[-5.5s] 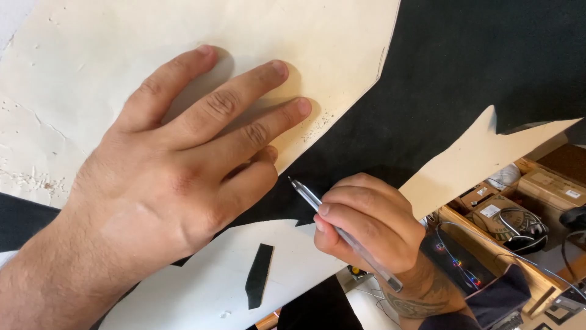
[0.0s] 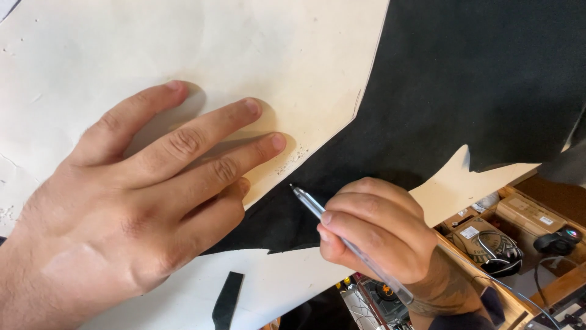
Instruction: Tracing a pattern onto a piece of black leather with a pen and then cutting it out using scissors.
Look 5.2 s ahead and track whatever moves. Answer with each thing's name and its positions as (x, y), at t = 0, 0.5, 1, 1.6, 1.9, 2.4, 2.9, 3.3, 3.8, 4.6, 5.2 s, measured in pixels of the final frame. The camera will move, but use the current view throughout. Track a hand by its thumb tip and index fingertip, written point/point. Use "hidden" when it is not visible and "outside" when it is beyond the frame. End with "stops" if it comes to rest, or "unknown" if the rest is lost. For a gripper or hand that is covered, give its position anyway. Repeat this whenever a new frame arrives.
clear ballpoint pen: (352, 244) (453, 190) (428, 189) (440, 175) (439, 175) (476, 115) (471, 110) (466, 119) (475, 102) (465, 119) (476, 100)
right hand: (321, 222)/(325, 215) (408, 177)/(405, 162) (388, 156)/(385, 152) (396, 141)/(395, 140) (396, 142)/(397, 139) (412, 113)/(410, 107) (402, 104)/(404, 102) (402, 112)/(400, 114) (407, 96)/(406, 97) (403, 106)/(400, 111) (411, 81)/(410, 88)

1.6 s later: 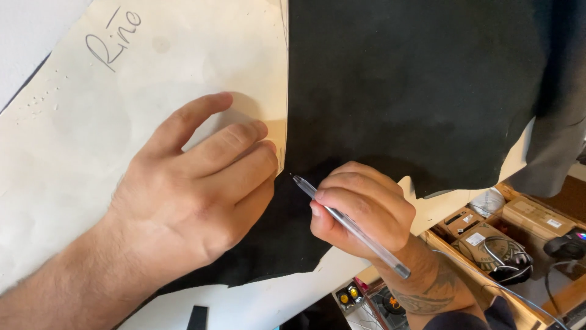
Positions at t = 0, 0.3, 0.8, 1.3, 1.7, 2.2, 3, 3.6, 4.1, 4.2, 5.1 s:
clear ballpoint pen: (351, 225) (351, 225) (365, 181) (364, 175) (359, 183) (364, 170) (357, 184) (366, 167) (372, 155) (372, 150) (402, 38)
left hand: (256, 147)/(254, 179) (255, 143)/(251, 179) (253, 137)/(248, 169) (252, 137)/(242, 169) (254, 133)/(241, 171) (254, 135)/(242, 167) (254, 135)/(241, 168) (253, 132)/(244, 165) (253, 132)/(247, 164) (252, 129)/(248, 161) (236, 138)/(247, 140)
right hand: (312, 199)/(317, 195) (313, 199)/(320, 193) (315, 181)/(320, 171) (310, 171)/(319, 164) (308, 179)/(316, 175) (310, 166)/(320, 161) (307, 175)/(316, 173) (314, 154)/(323, 153) (318, 145)/(327, 141) (320, 143)/(329, 136) (373, 12)/(347, 13)

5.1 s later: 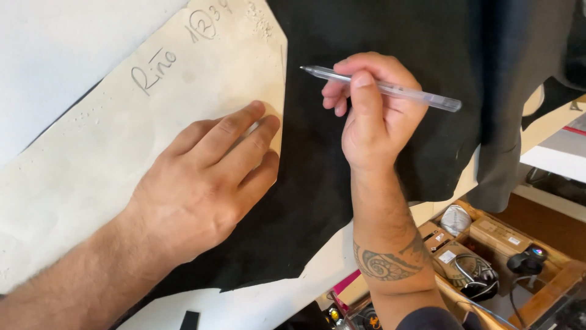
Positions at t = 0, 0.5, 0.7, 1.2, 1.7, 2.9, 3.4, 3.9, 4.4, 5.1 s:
clear ballpoint pen: (381, 87) (377, 84) (374, 81) (374, 75) (372, 77) (377, 82) (375, 91) (367, 113) (370, 123) (359, 155)
left hand: (257, 153)/(263, 156) (292, 117)/(289, 99) (303, 116)/(279, 70) (293, 112)/(280, 70) (283, 110)/(281, 69) (280, 115)/(280, 69) (278, 118)/(281, 69) (280, 118)/(278, 70) (279, 114)/(278, 69) (283, 117)/(278, 71)
right hand: (361, 69)/(342, 66) (356, 62)/(335, 61) (353, 59)/(333, 57) (354, 55)/(334, 51) (351, 57)/(332, 52) (352, 60)/(331, 60) (351, 70)/(329, 73) (348, 96)/(327, 94) (343, 105)/(322, 109) (342, 139)/(322, 132)

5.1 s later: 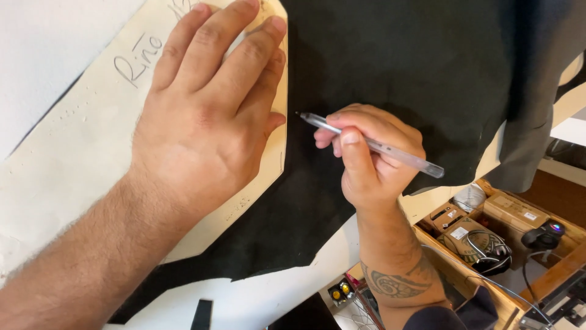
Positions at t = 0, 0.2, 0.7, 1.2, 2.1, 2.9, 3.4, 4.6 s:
clear ballpoint pen: (371, 143) (374, 151) (371, 157) (418, 28) (385, 37) outside outside outside
left hand: (286, 104)/(277, 51) (286, 100)/(277, 52) (288, 113)/(277, 51) (277, 102)/(276, 48) (272, 79)/(276, 32) (254, 59)/(258, 39) (259, 54)/(261, 36) (265, 41)/(256, 49)
right hand: (351, 127)/(329, 118) (345, 133)/(327, 128) (341, 139)/(323, 138) outside/(353, 14) outside/(333, 9) outside outside outside

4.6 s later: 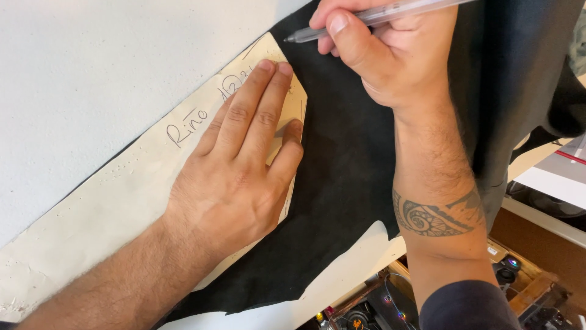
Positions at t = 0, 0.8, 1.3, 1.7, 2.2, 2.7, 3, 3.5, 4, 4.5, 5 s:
clear ballpoint pen: (377, 15) (387, 21) (373, 36) (366, 46) (361, 48) (356, 50) (481, 59) (375, 139) (375, 137) (381, 138) (407, 136)
left hand: (297, 135)/(287, 136) (302, 131)/(285, 139) (301, 133)/(288, 137) (300, 134)/(287, 139) (296, 137)/(288, 137) (304, 132)/(282, 145) (295, 143)/(288, 141) (300, 143)/(293, 139) (303, 146)/(292, 139) (303, 147)/(292, 136) (294, 165)/(291, 140)
right hand: (334, 6)/(322, 18) (339, 16)/(330, 23) (336, 33)/(328, 54) (332, 46)/(330, 68) (330, 46)/(332, 68) (332, 51)/(331, 70) (428, 56)/(398, 63) (363, 122)/(349, 113) (362, 120)/(347, 112) (367, 122)/(347, 115) (411, 144)/(400, 114)

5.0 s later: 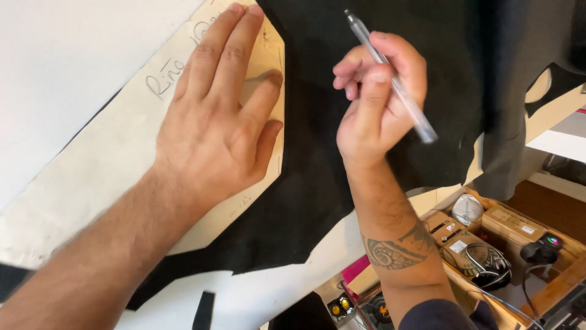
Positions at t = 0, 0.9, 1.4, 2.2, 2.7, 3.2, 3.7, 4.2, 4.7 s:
clear ballpoint pen: (391, 77) (340, 53) (336, 45) outside outside outside outside hidden hidden
large cream paper pattern: (156, 165) (146, 153) hidden outside stops
left hand: (273, 110)/(268, 85) (250, 197)/(168, 93) unknown
right hand: (382, 70)/(373, 45) (325, 69)/outside (324, 56)/outside unknown

